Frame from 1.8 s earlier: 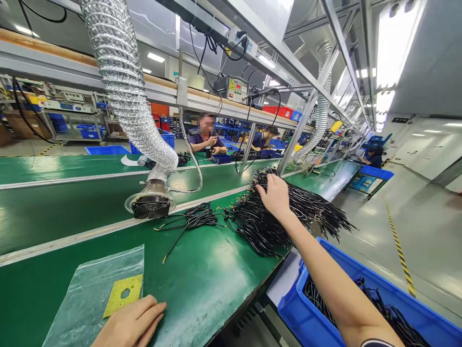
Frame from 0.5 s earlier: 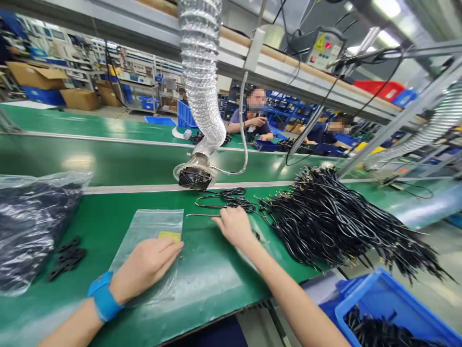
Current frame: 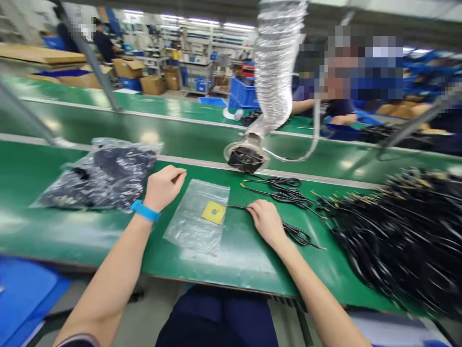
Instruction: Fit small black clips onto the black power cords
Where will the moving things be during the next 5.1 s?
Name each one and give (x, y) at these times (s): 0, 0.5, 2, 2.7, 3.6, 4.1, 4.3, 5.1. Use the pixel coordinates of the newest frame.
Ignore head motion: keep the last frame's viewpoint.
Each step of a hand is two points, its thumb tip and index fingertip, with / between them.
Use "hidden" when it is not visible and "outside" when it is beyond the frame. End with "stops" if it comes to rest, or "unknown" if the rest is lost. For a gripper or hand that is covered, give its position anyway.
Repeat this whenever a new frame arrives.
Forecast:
bundled black power cord: (296, 234) (269, 232) (278, 227) (282, 228) stops
left hand: (183, 173)/(186, 174) (162, 188)/(161, 188) (222, 187)/(225, 186) (224, 190)/(227, 185) stops
right hand: (249, 208)/(247, 209) (227, 214)/(223, 212) (234, 197)/(230, 199) (237, 196)/(233, 198) (238, 196)/(235, 196) (239, 196)/(236, 196) stops

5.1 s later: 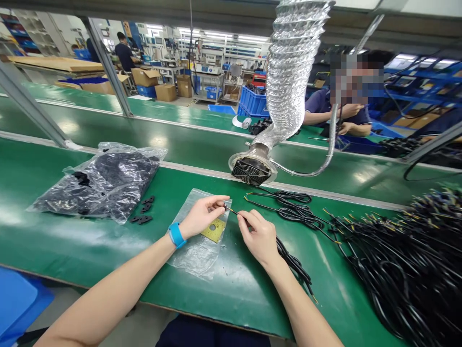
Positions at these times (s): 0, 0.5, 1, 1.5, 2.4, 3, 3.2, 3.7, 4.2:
bundled black power cord: (292, 262) (298, 258) (298, 256) (291, 255) (278, 227) stops
bundled black power cord: (296, 215) (296, 215) (296, 215) (296, 215) (296, 215) (305, 202) (295, 243) (291, 235) (294, 235)
small black clip: (224, 205) (227, 216) (229, 220) (233, 218) (238, 210) stops
small black clip: hidden hidden hidden hidden hidden hidden hidden (197, 192) (223, 208)
left hand: (226, 208)/(231, 198) (230, 216)/(237, 206) (233, 222)/(246, 212) (230, 219)/(240, 203) (194, 196)/(198, 188) (155, 207)/(159, 206) (179, 188)/(182, 187) (206, 191)/(208, 190) (224, 206)/(226, 204)
right hand: (241, 215)/(236, 216) (237, 217)/(232, 219) (237, 218)/(231, 229) (238, 220)/(233, 227) (246, 207)/(248, 208) (273, 201)/(269, 195) (240, 227)/(233, 223) (230, 234)/(223, 233) (244, 224)/(236, 223)

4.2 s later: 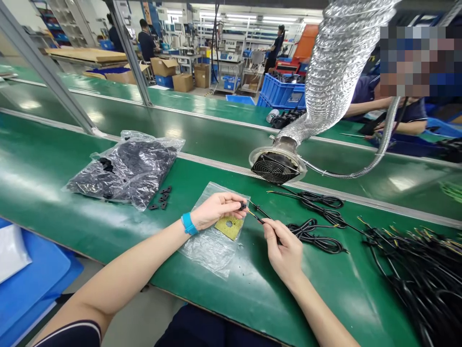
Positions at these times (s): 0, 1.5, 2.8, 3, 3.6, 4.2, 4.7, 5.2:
bundled black power cord: (323, 244) (321, 244) (321, 243) (324, 245) (332, 245) (356, 253) (325, 252) (322, 240)
small black clip: (243, 205) (244, 214) (253, 230) (254, 224) (254, 224) (253, 217) (250, 223) (250, 223)
left hand: (245, 204)/(246, 202) (246, 215)/(248, 210) (258, 233)/(261, 232) (257, 227)/(259, 224) (256, 226)/(259, 224) (257, 220)/(260, 218) (239, 208)/(245, 199) (172, 201)/(172, 202)
right hand: (266, 225)/(257, 223) (261, 226)/(254, 223) (256, 229)/(254, 242) (258, 226)/(252, 228) (258, 224)/(251, 229) (298, 230)/(290, 235) (259, 226)/(275, 225) (289, 194)/(288, 196)

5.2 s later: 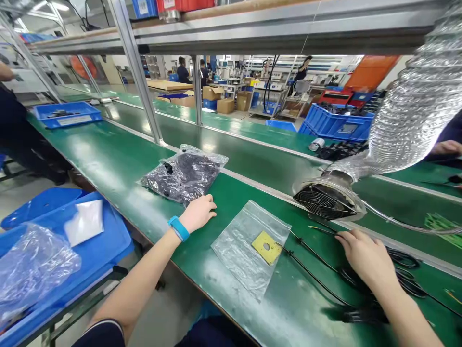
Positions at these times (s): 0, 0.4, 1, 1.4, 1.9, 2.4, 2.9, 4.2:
bundled black power cord: (404, 281) (410, 311) (295, 272) (353, 303) (365, 303) stops
small black clip: hidden hidden hidden (257, 207) (275, 226) (281, 235) (282, 236) (281, 241)
left hand: (215, 210)/(214, 211) (212, 213)/(218, 212) (257, 203)/(257, 198) (263, 212)/(263, 209) (280, 227)/(278, 224) (287, 234)/(285, 232) (287, 235)/(286, 234) (287, 241)/(285, 238)
right hand: (339, 234)/(336, 236) (329, 252)/(326, 242) (283, 266)/(281, 257) (287, 262)/(281, 260) (301, 261)/(294, 258) (296, 259)/(289, 259) (297, 261)/(290, 261) (296, 262)/(289, 268)

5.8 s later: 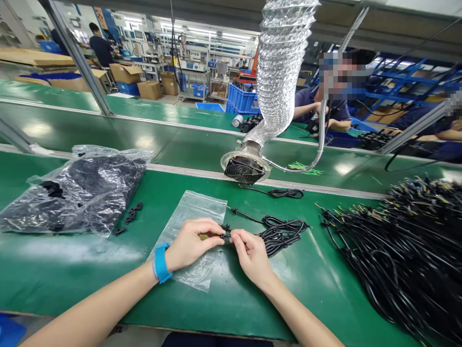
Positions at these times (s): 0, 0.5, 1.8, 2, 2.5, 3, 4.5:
bundled black power cord: (276, 241) (272, 243) (289, 252) (285, 250) (268, 251) (291, 255) (290, 245)
small black clip: (226, 237) (226, 238) (226, 231) (225, 231) (219, 227) (225, 234) (234, 225)
left hand: (224, 239)/(226, 237) (228, 238)/(231, 238) (226, 237)/(229, 229) (223, 234)/(226, 219) (221, 232)/(224, 223) (225, 238)/(231, 235) (218, 226)/(222, 222)
right hand: (233, 233)/(229, 244) (229, 236)/(227, 250) (229, 235)/(224, 243) (230, 237)/(232, 228) (235, 255)/(235, 234) (228, 239)/(224, 249) (278, 225)/(277, 227)

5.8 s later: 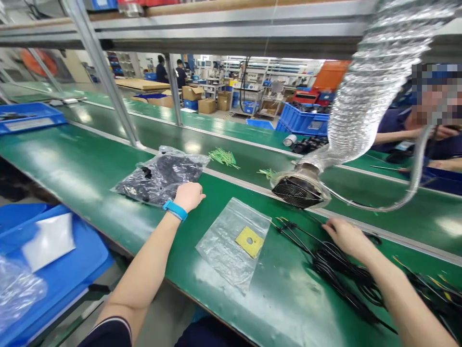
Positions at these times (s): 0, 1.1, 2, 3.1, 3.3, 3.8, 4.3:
bundled black power cord: (365, 237) (334, 318) (338, 322) (343, 323) (340, 322) (333, 305) (335, 308)
small black clip: hidden (221, 200) (254, 231) (256, 236) (257, 243) (266, 257) (267, 256)
left hand: (204, 195)/(199, 198) (221, 201)/(223, 201) (257, 226)/(258, 228) (260, 237)/(259, 235) (262, 248)/(261, 242) (268, 258)/(271, 256) (270, 264)/(275, 253)
right hand: (317, 221)/(329, 230) (270, 256)/(262, 255) (279, 252)/(272, 253) (279, 257)/(271, 250) (276, 257)/(269, 249) (271, 257)/(266, 271) (271, 257)/(266, 268)

